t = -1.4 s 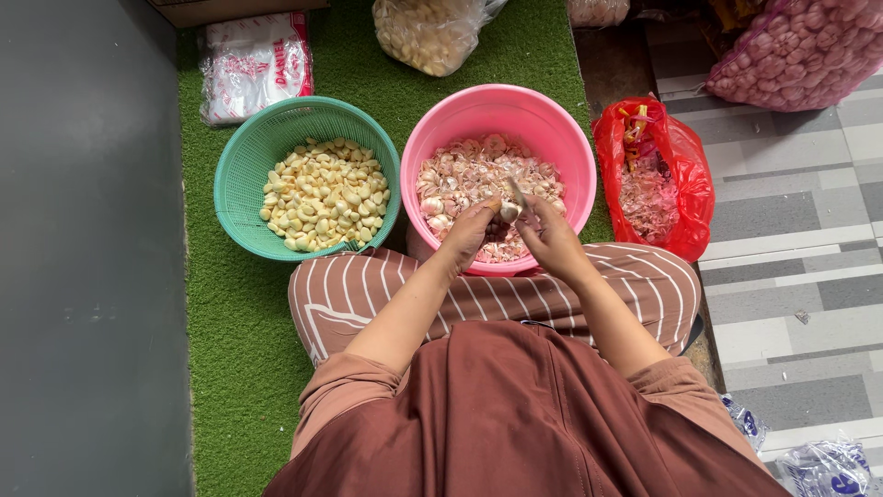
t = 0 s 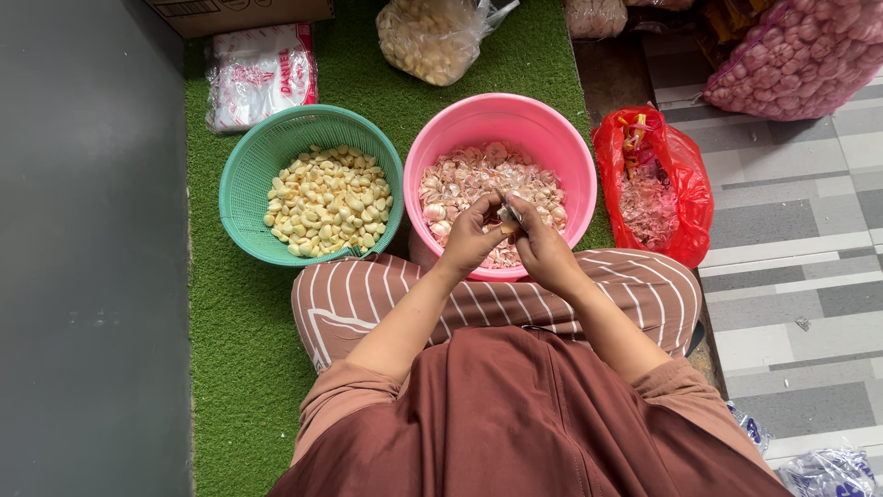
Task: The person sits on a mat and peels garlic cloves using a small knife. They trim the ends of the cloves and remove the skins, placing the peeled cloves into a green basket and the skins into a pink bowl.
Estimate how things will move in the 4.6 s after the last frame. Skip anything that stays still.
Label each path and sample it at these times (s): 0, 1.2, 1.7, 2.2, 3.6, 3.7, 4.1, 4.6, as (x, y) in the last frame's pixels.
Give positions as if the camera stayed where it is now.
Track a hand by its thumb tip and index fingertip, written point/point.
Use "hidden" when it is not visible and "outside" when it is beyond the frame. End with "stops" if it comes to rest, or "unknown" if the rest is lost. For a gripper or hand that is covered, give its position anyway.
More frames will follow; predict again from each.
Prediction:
small knife: (512, 211) (521, 210) (532, 197) (515, 209) (552, 183) (555, 183) (520, 209) (518, 204)
left hand: (515, 227)/(512, 202) (512, 225)/(515, 214) (510, 220)/(513, 212) (501, 212)/(500, 206) (500, 210)/(502, 199) (499, 209)/(502, 198) (504, 210)/(507, 199) (506, 209)/(510, 202)
right hand: (522, 237)/(512, 196) (522, 228)/(518, 194) (527, 219)/(527, 197) (521, 230)/(518, 201) (544, 199)/(546, 196) (549, 200)/(546, 191) (526, 227)/(524, 190) (523, 223)/(526, 201)

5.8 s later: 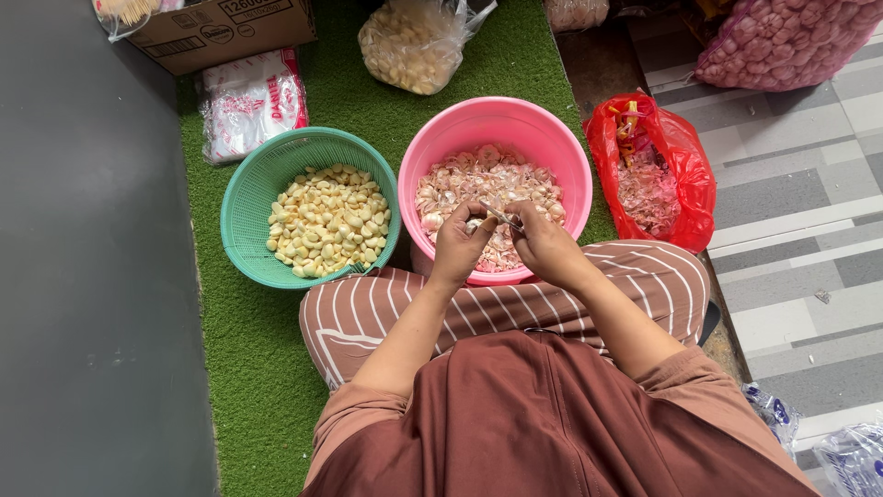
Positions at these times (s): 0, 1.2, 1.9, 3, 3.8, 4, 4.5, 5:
small knife: (506, 220) (523, 202) (501, 216) (519, 215) (506, 213) (506, 210) (540, 207) (507, 212)
right hand: (518, 236)/(512, 209) (525, 226)/(519, 194) (514, 236)/(507, 211) (520, 226)/(516, 206) (518, 230)/(515, 208) (517, 226)/(516, 205) (530, 206)/(532, 200) (526, 231)/(515, 202)

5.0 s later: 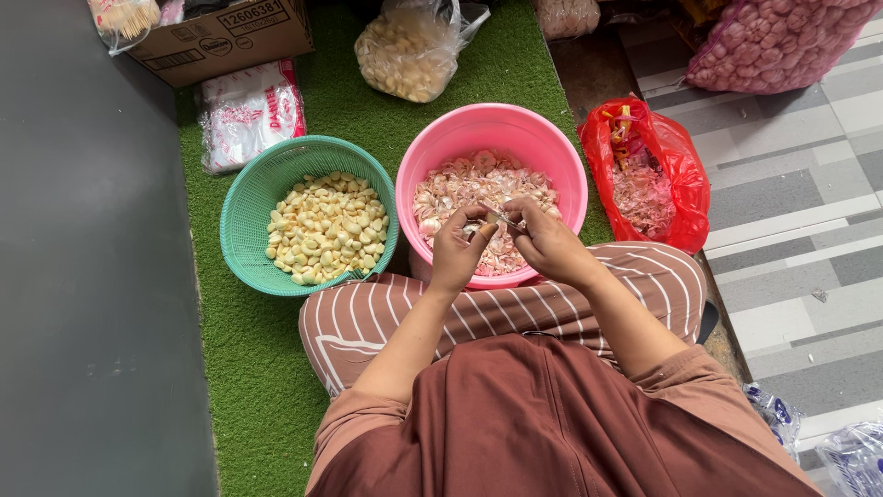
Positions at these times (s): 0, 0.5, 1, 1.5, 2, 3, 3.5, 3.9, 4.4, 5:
small knife: (502, 217) (497, 213) (515, 222) (508, 216) (500, 220) (521, 193) (529, 198) (521, 213) (502, 222) (515, 221)

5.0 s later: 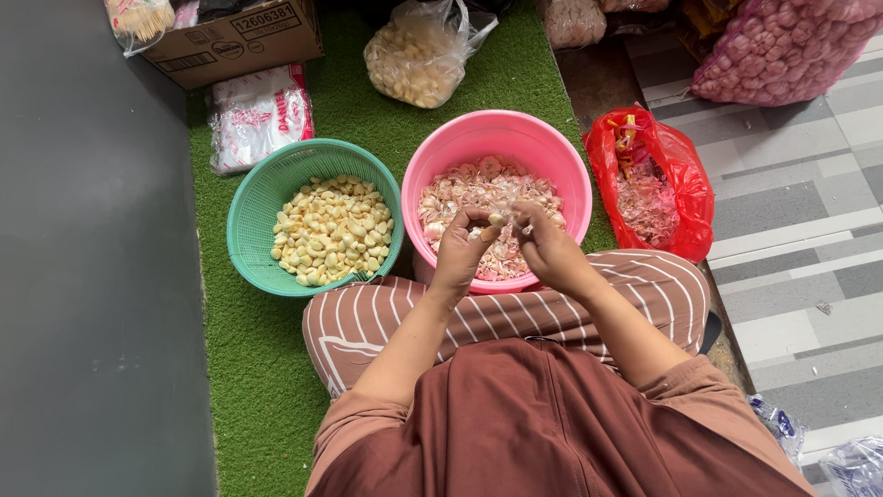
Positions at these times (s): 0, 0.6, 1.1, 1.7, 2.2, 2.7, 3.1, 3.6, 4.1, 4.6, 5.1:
small knife: (520, 225) (517, 221) (512, 228) (521, 215) (538, 215) (497, 230) (511, 222) (499, 229) (507, 230) (498, 225) (510, 233)
right hand: (528, 242)/(517, 205) (524, 234)/(517, 211) (521, 243)/(513, 216) (512, 233)/(520, 228) (529, 223)/(528, 207) (519, 247)/(508, 220) (519, 242)/(510, 217) (520, 249)/(510, 223) (520, 249)/(511, 215) (513, 246)/(509, 223) (520, 253)/(513, 221)

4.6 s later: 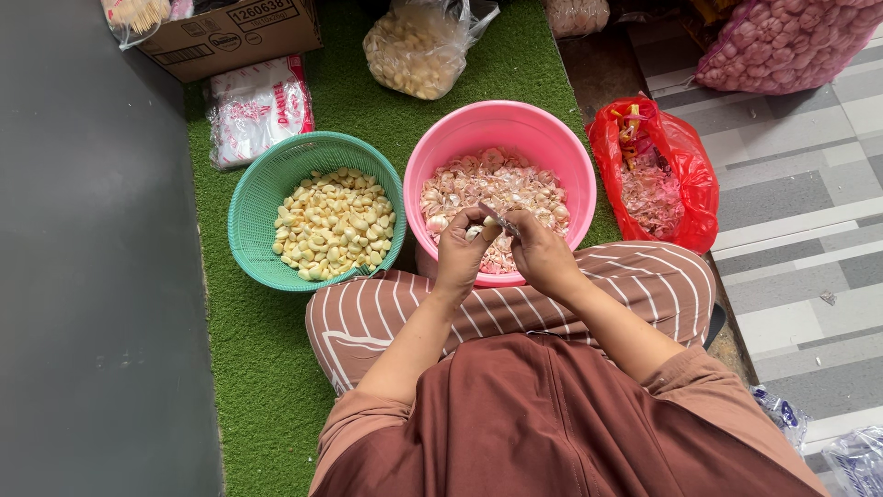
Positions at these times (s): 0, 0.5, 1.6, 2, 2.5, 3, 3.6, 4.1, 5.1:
small knife: (501, 220) (513, 228) (529, 213) (508, 229) (506, 220) (525, 213) (546, 206) (536, 212) (516, 213)
garlic cloves: (490, 222) (494, 219) (500, 224) (496, 228) (498, 227) (503, 224) (457, 208) hidden hidden
left hand: (496, 226)/(492, 213) (495, 228)/(488, 214) (502, 230)/(500, 214) (504, 230)/(496, 215) (505, 232)/(495, 219) (503, 233)/(500, 219) (459, 214)/(453, 203) (347, 221)/(347, 223) (501, 227)/(502, 215)
right hand: (516, 240)/(512, 218) (523, 248)/(516, 215) (534, 229)/(533, 212) (523, 247)/(515, 209) (519, 240)/(515, 214) (516, 233)/(514, 217) (534, 208)/(537, 209) (531, 217)/(541, 219) (511, 222)/(517, 215)

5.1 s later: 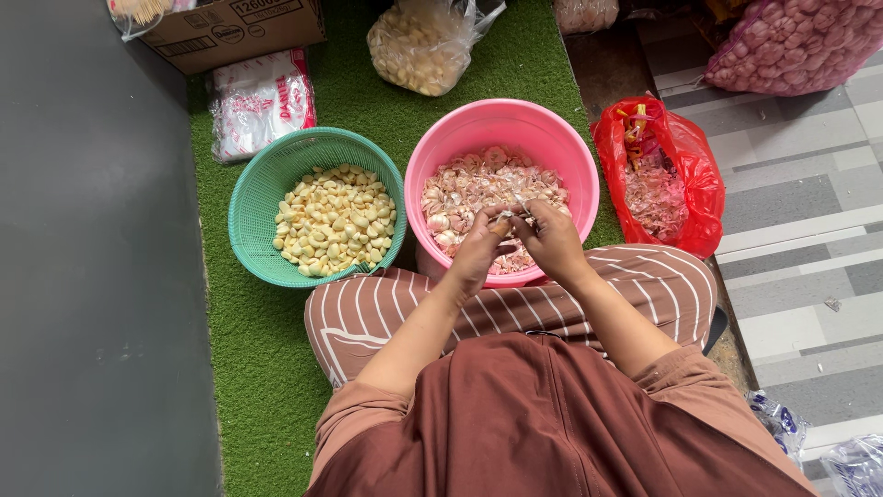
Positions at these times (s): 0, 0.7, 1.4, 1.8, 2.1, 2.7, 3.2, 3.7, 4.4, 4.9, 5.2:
small knife: (519, 211) (536, 204) (537, 206) (543, 206) (551, 202) (513, 223) (512, 222) (515, 216) (511, 210) (529, 196) (518, 217)
right hand: (514, 220)/(519, 213) (518, 213)/(519, 214) (513, 230)/(513, 218) (517, 223)/(510, 213) (523, 213)/(524, 207) (520, 237)/(513, 202) (518, 237)/(519, 218) (521, 238)/(524, 229) (528, 228)/(528, 215) (528, 212)/(539, 211) (523, 236)/(510, 197)

